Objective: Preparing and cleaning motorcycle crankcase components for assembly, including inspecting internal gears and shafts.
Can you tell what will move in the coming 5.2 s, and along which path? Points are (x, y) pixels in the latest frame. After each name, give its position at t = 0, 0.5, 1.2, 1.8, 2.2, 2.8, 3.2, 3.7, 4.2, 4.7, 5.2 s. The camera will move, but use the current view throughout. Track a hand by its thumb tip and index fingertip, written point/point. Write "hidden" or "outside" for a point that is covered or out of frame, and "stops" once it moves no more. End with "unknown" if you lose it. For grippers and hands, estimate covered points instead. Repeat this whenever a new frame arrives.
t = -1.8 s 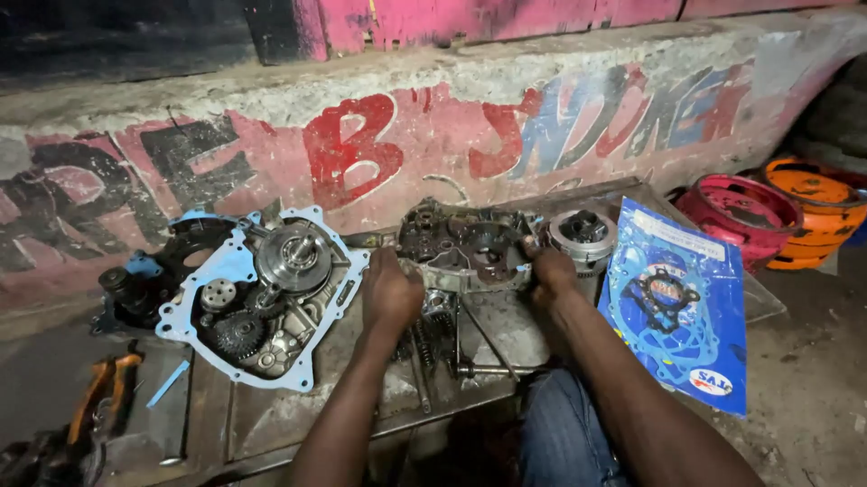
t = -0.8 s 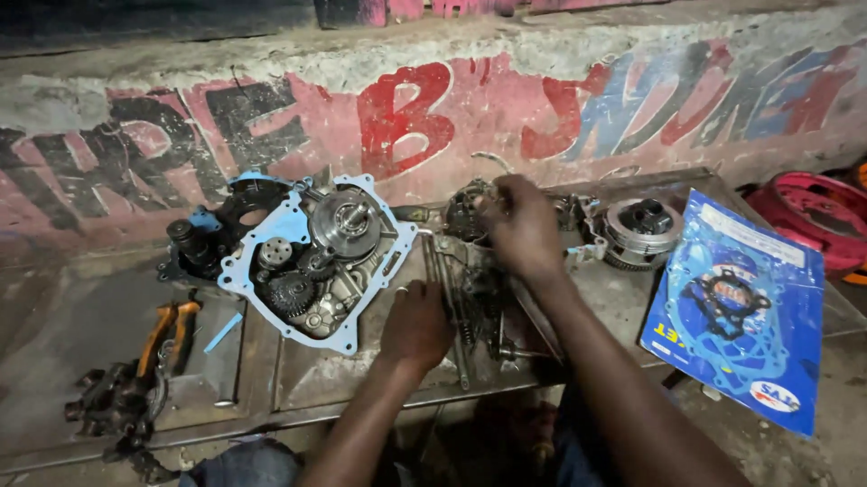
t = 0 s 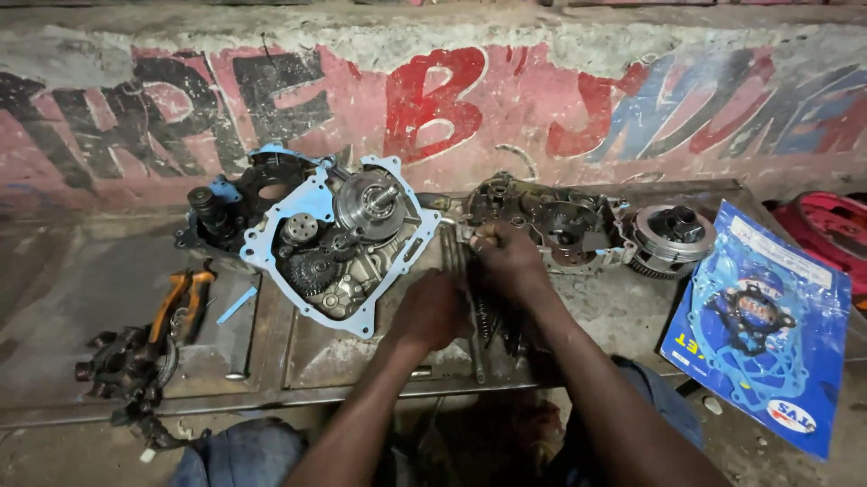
long steel shaft with gear: (467, 257) (465, 249) (483, 247) (468, 225) (471, 221) (481, 229) (496, 238) (445, 226) (320, 210) (383, 207) (416, 186)
left hand: (466, 318)/(462, 299) (472, 348)/(473, 287) (490, 362)/(491, 290) (485, 342)/(472, 274) (492, 339)/(475, 270) (496, 352)/(486, 282) (514, 369)/(495, 293) (470, 320)/(457, 273) (383, 305)/(334, 236) (386, 306)/(384, 263) (404, 303)/(390, 242)
right hand: (475, 239)/(477, 235) (447, 254)/(454, 253) (346, 307)/(349, 300) (363, 302)/(367, 301) (346, 303)/(361, 304) (368, 277)/(361, 273) (423, 292)/(422, 279) (439, 352)/(448, 337) (401, 361)/(387, 342) (366, 213)/(352, 209) (407, 177)/(402, 190)

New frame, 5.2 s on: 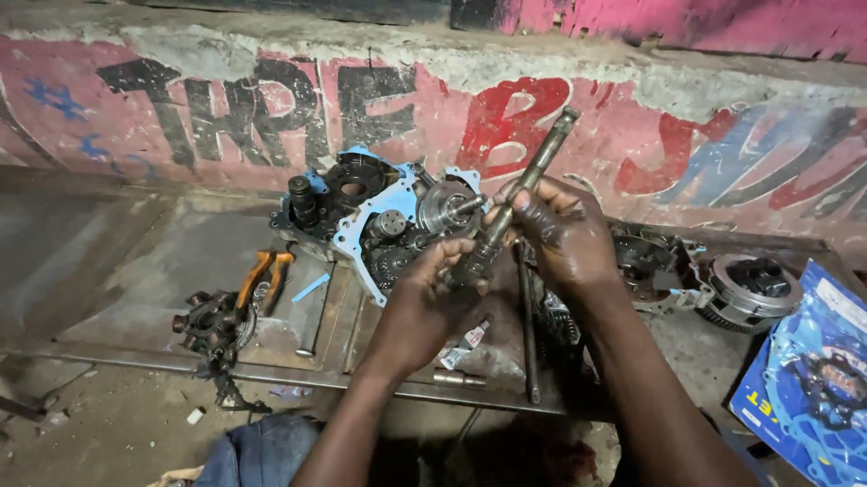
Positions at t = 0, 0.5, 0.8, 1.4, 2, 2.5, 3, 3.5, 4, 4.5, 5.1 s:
long steel shaft with gear: (515, 200) (518, 219) (513, 216) (450, 270) (455, 269) (467, 261) (462, 262) (451, 271) (471, 267) (465, 279) (461, 288)
left hand: (484, 308)/(477, 250) (437, 246)/(463, 246) (423, 231)/(445, 222) (388, 215)/(394, 204) (433, 236)/(430, 208) (461, 250)/(466, 212) (455, 253)/(450, 217) (421, 232)/(408, 227) (417, 223)/(414, 221) (419, 223)/(435, 211) (429, 224)/(429, 229)
right hand: (511, 190)/(502, 203) (526, 199)/(527, 205) (539, 202)/(539, 204) (476, 290)/(454, 282) (471, 288)/(458, 286) (477, 284)/(472, 276) (477, 287)/(479, 261) (470, 295)/(467, 274) (503, 292)/(499, 297) (492, 303)/(479, 306) (459, 284)/(459, 302)

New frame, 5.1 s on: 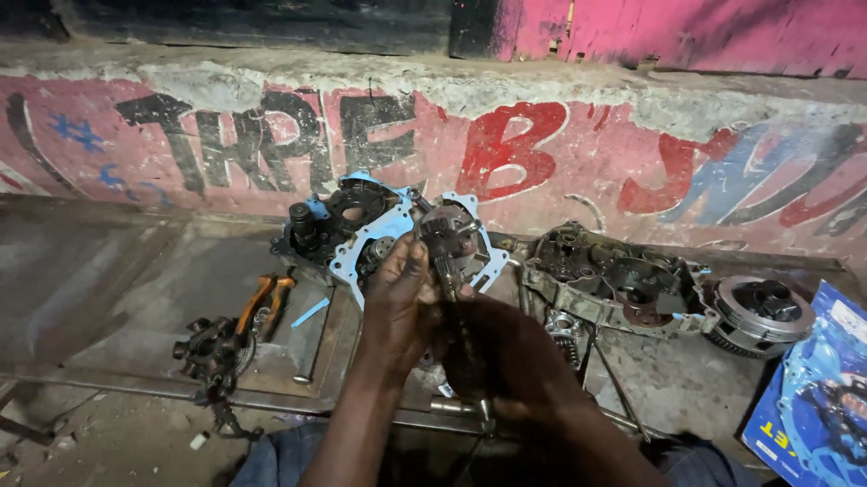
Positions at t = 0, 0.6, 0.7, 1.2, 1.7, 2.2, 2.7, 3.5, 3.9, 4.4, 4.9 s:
long steel shaft with gear: (457, 308) (450, 312) (450, 302) (456, 307) (491, 333) (528, 319) (504, 264) (522, 255) (516, 262) (504, 263) (453, 290)
left hand: (425, 245)/(425, 249) (408, 237)/(412, 250) (410, 238)/(410, 241) (411, 239)/(407, 250) (442, 270)/(431, 262) (466, 291)/(454, 251) (448, 260)/(439, 256) (463, 274)/(464, 281) (465, 274)/(480, 282) (418, 265)/(421, 266) (301, 235)/(326, 243)
right hand: (455, 304)/(455, 323) (454, 300)/(440, 332) (460, 296)/(447, 316) (468, 306)/(437, 315) (474, 292)/(486, 323) (511, 306)/(491, 291) (521, 277)/(506, 262) (491, 291)/(498, 273) (498, 281)/(491, 281) (485, 272)/(490, 258) (476, 259)/(488, 265)

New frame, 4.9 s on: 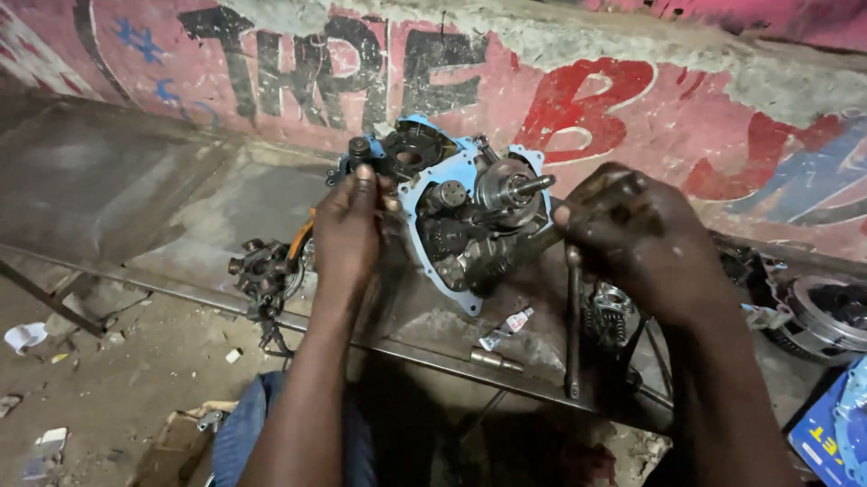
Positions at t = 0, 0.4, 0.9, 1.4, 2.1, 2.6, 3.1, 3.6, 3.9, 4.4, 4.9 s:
long steel shaft with gear: (528, 248) (506, 261) (501, 267) (502, 264) (503, 270) (510, 275) (502, 277) (505, 276) (505, 275) (491, 277) (493, 275)
left hand: (368, 173)/(391, 184) (377, 169)/(399, 190) (380, 171)/(400, 190) (400, 171)/(419, 190) (380, 175)/(378, 184) (398, 182)/(395, 192) (401, 183)/(395, 193) (411, 187)/(408, 198) (404, 181)/(401, 195) (394, 181)/(393, 197) (381, 172)/(384, 185)
right hand: (560, 218)/(570, 227) (511, 253)/(515, 250) (519, 287)/(495, 268) (510, 301)/(496, 248) (505, 299)/(496, 277) (518, 296)/(522, 275) (511, 293)/(520, 284) (510, 282)/(516, 270) (497, 282)/(518, 274) (498, 294)/(502, 284) (498, 294)/(497, 276)

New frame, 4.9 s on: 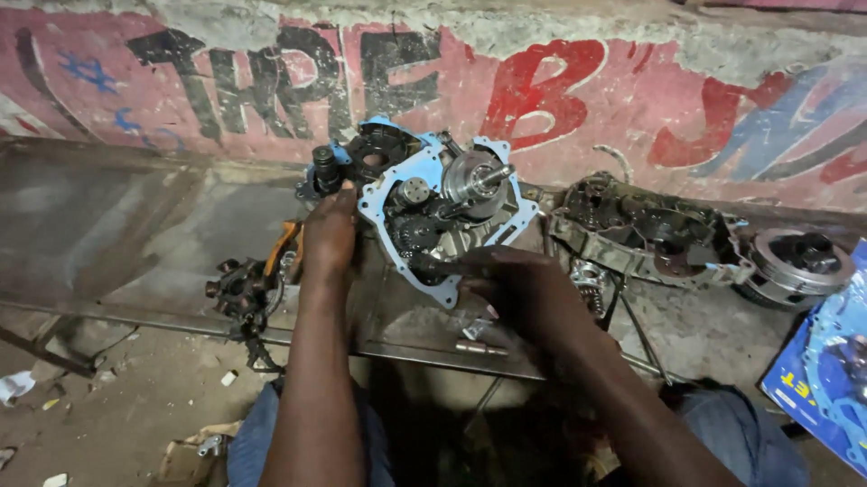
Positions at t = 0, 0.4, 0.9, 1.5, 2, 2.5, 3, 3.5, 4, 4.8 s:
empty grey crankcase half: (648, 234) (648, 234) (648, 234) (651, 233) (649, 211) (646, 176) (663, 188) (666, 169) (614, 165) (628, 167)
crankcase half with blue gasket and gears: (446, 218) (454, 217) (466, 204) stops
left hand: (345, 178)/(351, 191) (360, 183)/(348, 175) (443, 193)/(441, 169) (436, 184)/(439, 158) (436, 185)/(437, 160) (625, 271)/(633, 271) (611, 235)/(598, 211) (610, 237)/(593, 199) (557, 246)/(541, 204) (587, 253)/(550, 195)
right hand: (469, 285)/(468, 268) (520, 246)/(510, 244) (573, 239)/(598, 208) (583, 235)/(585, 227) (594, 220)/(608, 205) (622, 222)/(637, 183) (594, 285)/(591, 252) (700, 250)/(707, 255) (707, 222)/(732, 203) (719, 221)/(726, 234)

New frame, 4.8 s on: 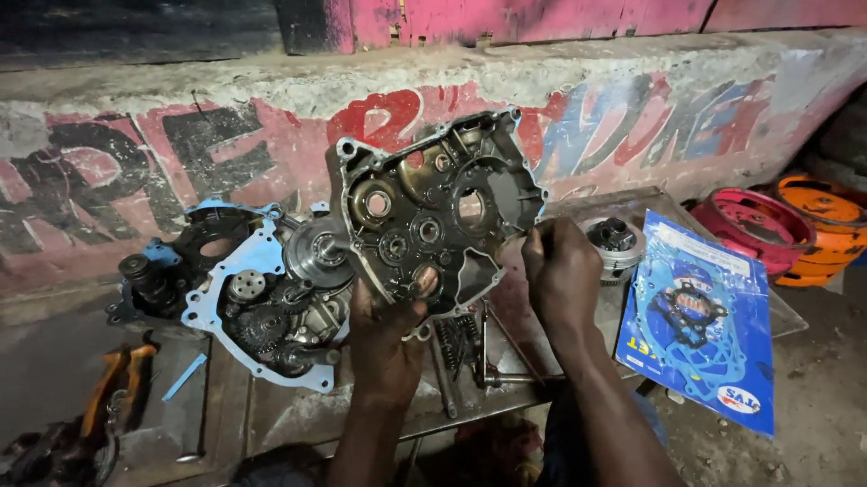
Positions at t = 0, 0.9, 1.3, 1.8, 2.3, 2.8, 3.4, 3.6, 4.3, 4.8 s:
empty grey crankcase half: (436, 214) (433, 210) (458, 219) (459, 215) (447, 209) (441, 215) (422, 204) (425, 206) (453, 216) (445, 215)
left hand: (427, 302)/(385, 250) (419, 300)/(384, 245) (442, 321)/(418, 277) (439, 320)/(414, 274) (429, 315)/(402, 285) (430, 317)/(383, 280) (418, 312)/(370, 258) (415, 312)/(378, 258) (438, 321)/(395, 255) (426, 320)/(390, 273)
right hand: (534, 234)/(543, 244) (523, 234)/(516, 245) (522, 237)/(510, 243) (523, 241)/(517, 242) (529, 246)/(525, 250) (510, 247)/(516, 250) (546, 236)/(536, 248) (538, 231)/(533, 233) (534, 248)/(548, 250) (533, 244)/(543, 247)

